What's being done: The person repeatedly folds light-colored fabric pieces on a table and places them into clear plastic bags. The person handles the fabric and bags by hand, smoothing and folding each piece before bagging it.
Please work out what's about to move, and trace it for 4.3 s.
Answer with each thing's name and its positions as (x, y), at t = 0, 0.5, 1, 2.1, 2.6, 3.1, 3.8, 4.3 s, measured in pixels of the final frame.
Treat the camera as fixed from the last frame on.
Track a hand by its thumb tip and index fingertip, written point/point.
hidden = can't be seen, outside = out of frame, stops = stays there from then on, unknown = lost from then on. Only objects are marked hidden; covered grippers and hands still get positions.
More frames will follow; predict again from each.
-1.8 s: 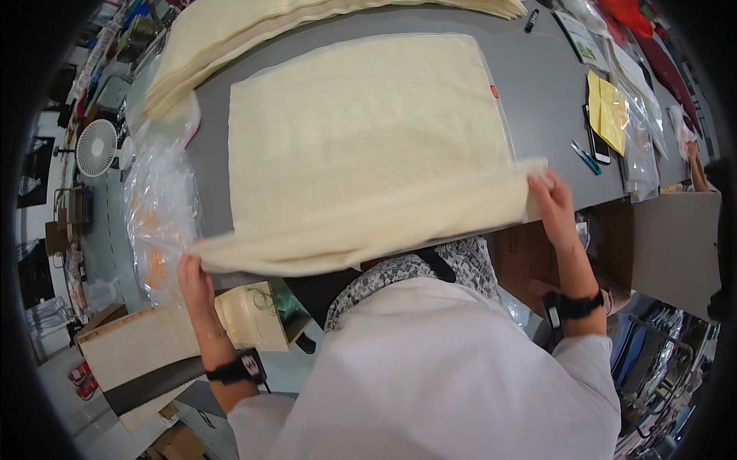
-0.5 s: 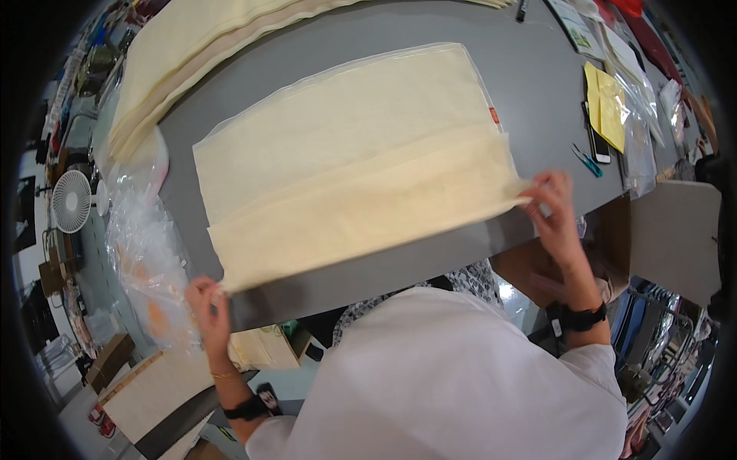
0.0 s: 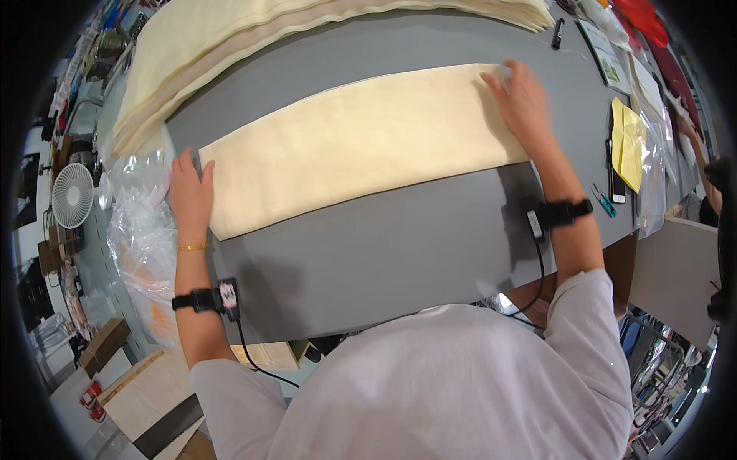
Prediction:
cream fabric piece: (363, 138) (416, 182) (344, 211) (363, 222) (370, 212) (373, 200) (360, 199) (360, 199)
clear plastic zip bag: hidden hidden hidden hidden hidden (175, 279) (228, 285) (388, 309)
left hand: (205, 159)/(192, 150) (334, 249)/(296, 210) (288, 217)/(291, 207) (335, 262)/(314, 207) (380, 254)/(345, 218) (158, 275)/(155, 281) (261, 316)/(263, 307) (261, 338)/(252, 322)
right hand: (494, 70)/(510, 73) (560, 138)/(562, 139) (308, 242)/(307, 206) (465, 255)/(447, 231) (359, 211)/(338, 164) (351, 237)/(326, 196) (276, 325)/(268, 321) (434, 302)/(430, 289)

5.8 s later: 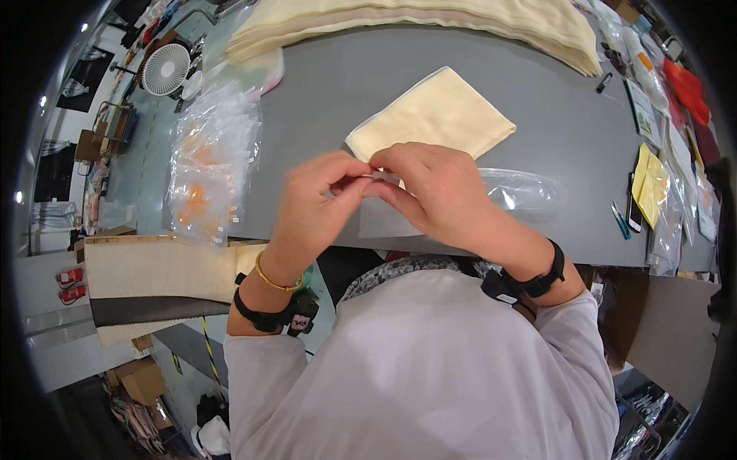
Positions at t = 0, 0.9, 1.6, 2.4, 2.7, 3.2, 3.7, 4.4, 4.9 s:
cream fabric piece: (432, 121) (432, 121) (432, 121) (432, 121) (431, 141) (458, 174) (429, 168) (400, 140) (393, 138)
clear plastic zip bag: (461, 201) (402, 211) (421, 233) (327, 59) (355, 101) (355, 128) (361, 134) (368, 137) (370, 134)
left hand: (364, 178)/(365, 175) (345, 206)/(347, 182) (358, 286)/(359, 277) (332, 114)/(327, 93) (385, 155)/(367, 120) (385, 182)/(384, 162) (384, 168)/(382, 149) (417, 225)/(414, 218) (427, 234)/(425, 227)
right hand: (372, 185)/(384, 170) (453, 181)/(462, 176) (471, 174)/(479, 171) (449, 148)/(452, 135) (431, 130)/(440, 99) (448, 177)/(444, 162) (416, 168)/(414, 153) (410, 169)/(399, 131) (435, 154)/(399, 140)

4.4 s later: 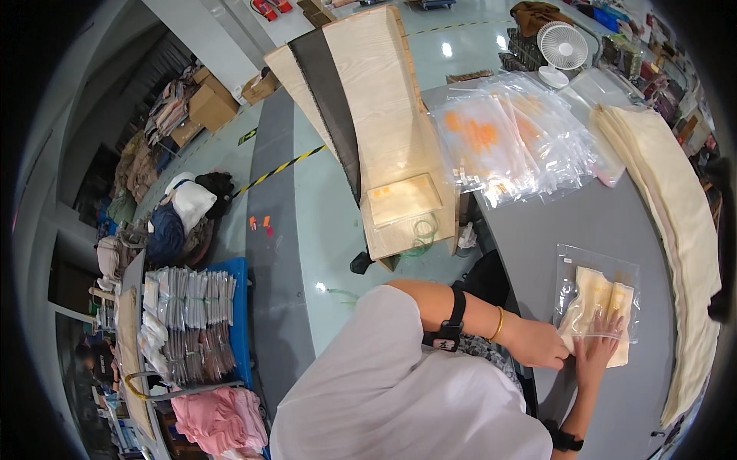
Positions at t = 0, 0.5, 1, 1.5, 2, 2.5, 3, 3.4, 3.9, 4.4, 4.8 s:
cream fabric piece: (597, 316) (597, 310) (592, 312) (592, 301) (593, 308) (585, 311) (594, 305) (595, 305) (592, 308) (574, 304) (584, 312)
clear plastic zip bag: (597, 293) (598, 293) (593, 297) (592, 303) (592, 311) (584, 314) (591, 307) (595, 307) (592, 309) (574, 305) (585, 314)
left hand: (544, 364)/(549, 360) (536, 373)/(541, 369) (540, 376)/(563, 350) (527, 364)/(558, 342) (578, 316)/(600, 307) (568, 336)/(602, 324) (588, 336)/(609, 319) (587, 340)/(608, 320) (606, 336)/(614, 332) (630, 313)/(629, 313) (632, 312)/(632, 314)
right hand: (576, 333)/(601, 310) (592, 347)/(595, 315) (570, 338)/(577, 311) (568, 324)/(576, 291) (564, 335)/(574, 311) (555, 346)/(586, 319) (561, 355)/(579, 344) (565, 362)/(567, 364) (610, 355)/(613, 354) (626, 319)/(626, 327) (552, 381)/(553, 386)

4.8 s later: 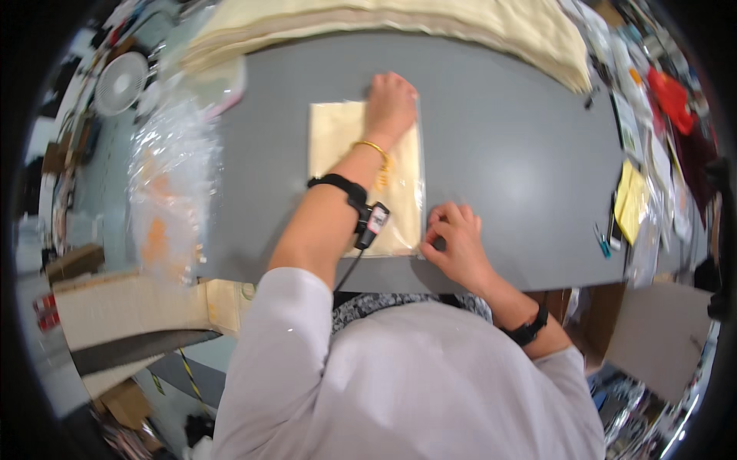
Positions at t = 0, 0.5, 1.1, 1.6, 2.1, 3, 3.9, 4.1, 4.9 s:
cream fabric piece: (365, 178) (257, 253) (209, 345) (227, 298) (233, 301) stops
clear plastic zip bag: (367, 178) (257, 253) (209, 345) (227, 298) (233, 301) stops
cream fabric piece: hidden outside outside outside outside (443, 2) (385, 164) (413, 175) (421, 160)
left hand: (409, 98)/(412, 97) (301, 230)/(317, 222) (244, 333)/(236, 325) (247, 287)/(230, 283) (241, 322)/(242, 320) (374, 8)/(380, 14) (228, 75)/(222, 60) (445, 141)/(459, 129) (565, 257)/(557, 243)
right hand: (428, 246)/(436, 245) (361, 292)/(358, 286) (327, 259)/(328, 253) (363, 232)/(376, 229) (448, 141)/(457, 140) (613, 105)/(608, 91) (574, 233)/(579, 233) (561, 235)/(570, 237) (558, 255)/(576, 247)

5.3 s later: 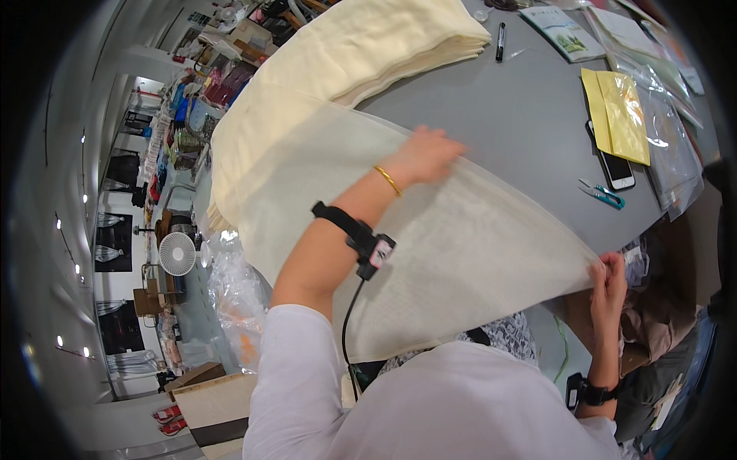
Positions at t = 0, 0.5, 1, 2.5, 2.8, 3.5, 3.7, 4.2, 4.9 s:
cream fabric piece: (403, 242) (394, 259) (372, 298) (198, 241) (283, 222) (387, 216) (383, 220) (379, 228) (388, 243)
left hand: (446, 174)/(454, 161) (371, 280)/(374, 277) (356, 253)/(347, 247) (101, 351)/(92, 341) (84, 281)/(75, 267) (265, 196)/(258, 175) (316, 308)/(310, 289) (317, 338)/(317, 324) (284, 288)/(290, 282)
right hand: (597, 265)/(601, 260) (661, 231)/(658, 227) (405, 222)/(401, 222) unknown

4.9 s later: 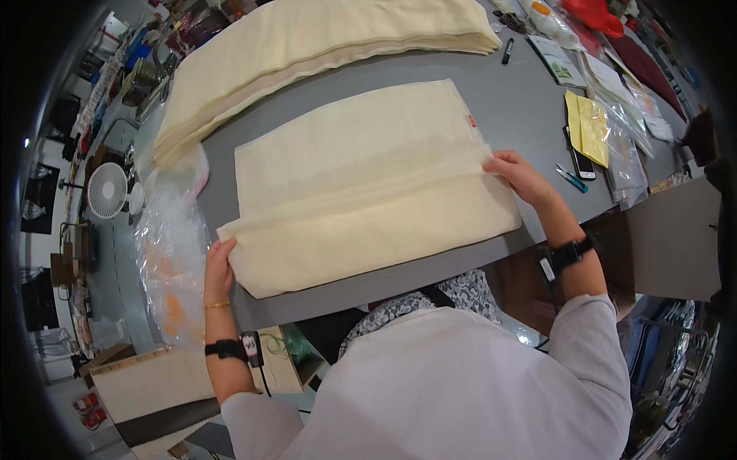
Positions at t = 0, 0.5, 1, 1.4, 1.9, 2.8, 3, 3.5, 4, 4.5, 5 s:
cream fabric piece: (363, 195) (372, 193) (357, 160) (353, 157) (373, 196) (329, 211) (333, 210) (332, 202) (400, 194) (379, 181) (342, 189)
clear plastic zip bag: hidden hidden hidden hidden hidden hidden hidden hidden (169, 281) (179, 275) (198, 219)
left hand: (230, 238)/(236, 233) (267, 321)/(262, 299) (231, 184)/(232, 184) (281, 211)/(269, 179) (344, 232)/(329, 189) (287, 218)/(288, 213) (273, 216)/(273, 213) (314, 210)/(298, 184) (267, 252)/(264, 241) (192, 271)/(195, 279) (223, 268)/(222, 253)
right hand: (486, 164)/(478, 167) (502, 255)/(493, 225) (447, 98)/(455, 97) (413, 161)/(411, 123) (480, 174)/(493, 156) (364, 189)/(360, 172) (369, 153)/(367, 141) (377, 175)/(374, 140) (412, 198)/(394, 164) (357, 211)/(342, 179) (272, 260)/(246, 244)

